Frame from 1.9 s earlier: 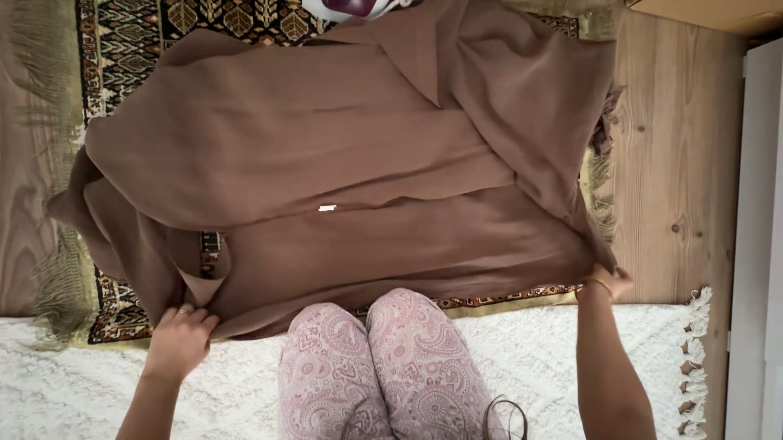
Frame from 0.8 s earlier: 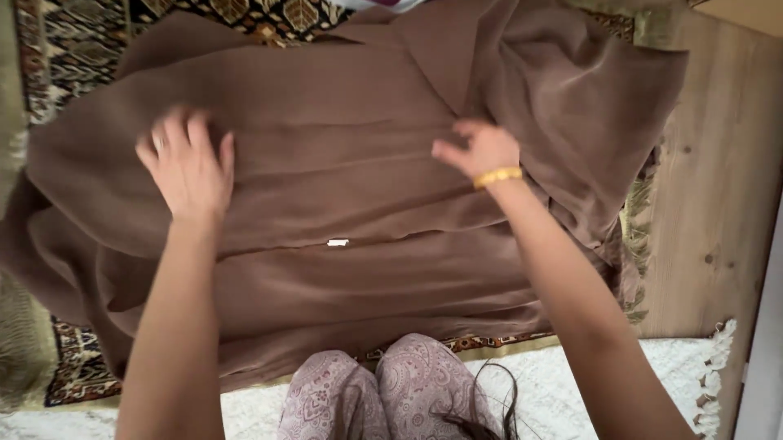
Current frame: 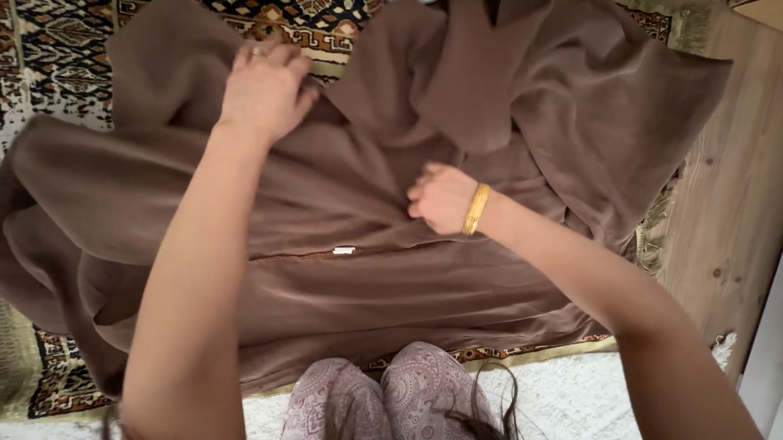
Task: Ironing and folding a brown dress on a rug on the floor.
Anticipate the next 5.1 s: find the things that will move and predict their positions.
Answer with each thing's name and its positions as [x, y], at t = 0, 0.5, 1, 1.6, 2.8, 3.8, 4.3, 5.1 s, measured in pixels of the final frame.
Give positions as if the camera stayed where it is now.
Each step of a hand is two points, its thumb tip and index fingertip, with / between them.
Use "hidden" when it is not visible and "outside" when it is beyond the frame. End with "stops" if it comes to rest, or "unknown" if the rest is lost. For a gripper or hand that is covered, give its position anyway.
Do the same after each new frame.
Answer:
brown dress: [355, 205] [352, 206] [350, 189] [343, 173] [358, 169] [353, 157] [358, 177] [344, 180]
left hand: [309, 89]/[301, 58] [314, 173]/[305, 141] unknown
right hand: [427, 214]/[424, 211] [379, 117]/[350, 99] [373, 86]/[340, 54] [435, 47]/[445, 47] [496, 217]/[505, 216] [421, 245]/[423, 221] [473, 218]/[492, 164] [543, 31]/[550, 23]

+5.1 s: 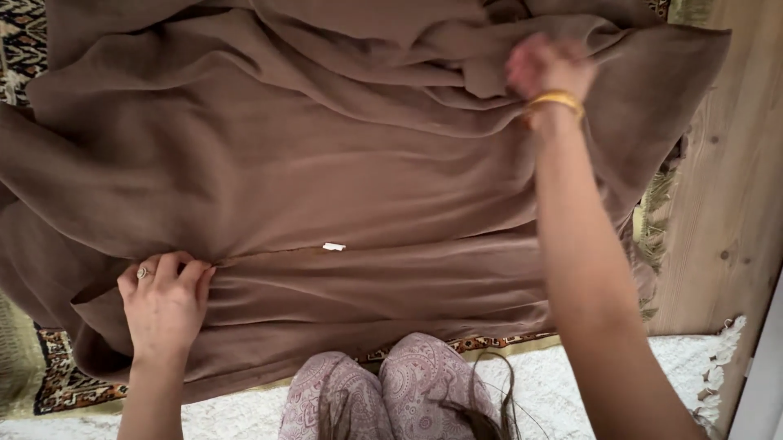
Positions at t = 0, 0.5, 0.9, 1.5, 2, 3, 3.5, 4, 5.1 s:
purple and white steam iron: hidden hidden hidden [397, 3] hidden hidden outside outside outside
left hand: [208, 269]/[200, 270] [293, 249]/[273, 214] [299, 275]/[238, 224] [308, 189]/[276, 139] [239, 154]/[189, 124] [278, 266]/[226, 237] [273, 277]/[220, 257] [228, 189]/[221, 168] [283, 169]/[248, 129]
right hand: [525, 48]/[531, 41] [436, 142]/[438, 127] [450, 119]/[460, 98] [447, 215]/[469, 149] [467, 245]/[480, 175] [485, 235]/[500, 180] outside outside outside

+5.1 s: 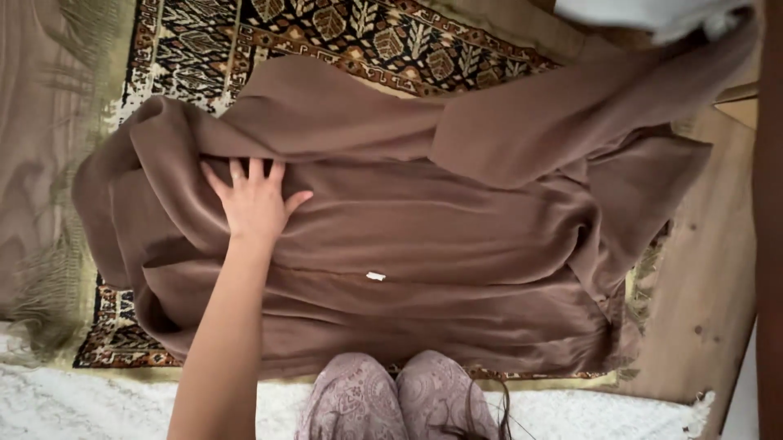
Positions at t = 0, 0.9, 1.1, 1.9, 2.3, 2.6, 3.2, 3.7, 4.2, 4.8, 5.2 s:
brown dress: [379, 220] [387, 209] [387, 209] [367, 239] [365, 232] [365, 232] [365, 232] [365, 232] [365, 232] [357, 226] [340, 197]
purple and white steam iron: [648, 12] [703, 127] [718, 160] [497, 245] [459, 223] [430, 219] [406, 209] [417, 211] [444, 195] [380, 199] [368, 229]
left hand: [309, 189]/[280, 144] [276, 111]/[230, 60] [315, 139]/[319, 133] [354, 108]/[343, 104] [315, 223]/[303, 194] [281, 261]/[244, 194] [257, 260]/[210, 187] [253, 258]/[189, 191] [217, 249]/[128, 213] [70, 309]/[65, 296] [182, 230]/[145, 233]

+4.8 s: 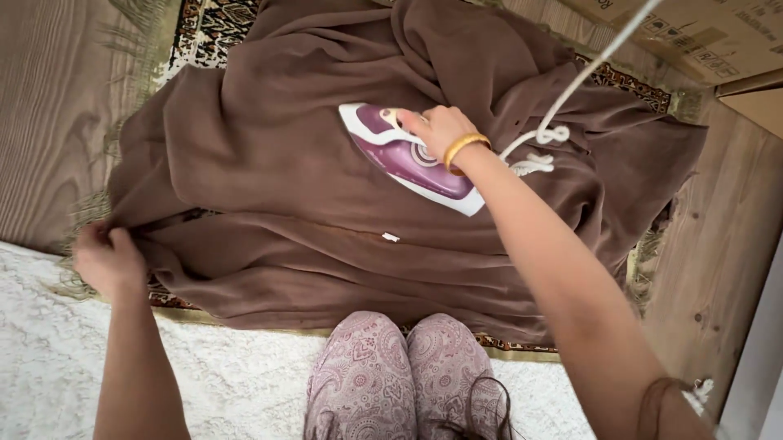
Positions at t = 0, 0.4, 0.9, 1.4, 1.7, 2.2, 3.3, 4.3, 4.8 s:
brown dress: [387, 186] [375, 154] [389, 195] [405, 174] [414, 179] [411, 179] [394, 185] stops
purple and white steam iron: [414, 156] [401, 182] [444, 166] [506, 161] [504, 196] [517, 170] [442, 185] [547, 22] outside
left hand: [121, 239]/[117, 228] [226, 174]/[193, 174] [181, 182]/[157, 183] [343, 248]/[353, 237] [352, 271]/[362, 258] [360, 274]/[373, 262] [328, 251]/[325, 245] [308, 209]/[251, 146] [312, 215]/[254, 156]
right hand: [397, 120]/[424, 144] [380, 208]/[415, 195] [428, 166]/[456, 173] [504, 128]/[516, 153] [490, 223]/[517, 213] [511, 161]/[527, 170] [425, 167]/[452, 184] [569, 9]/outside unknown

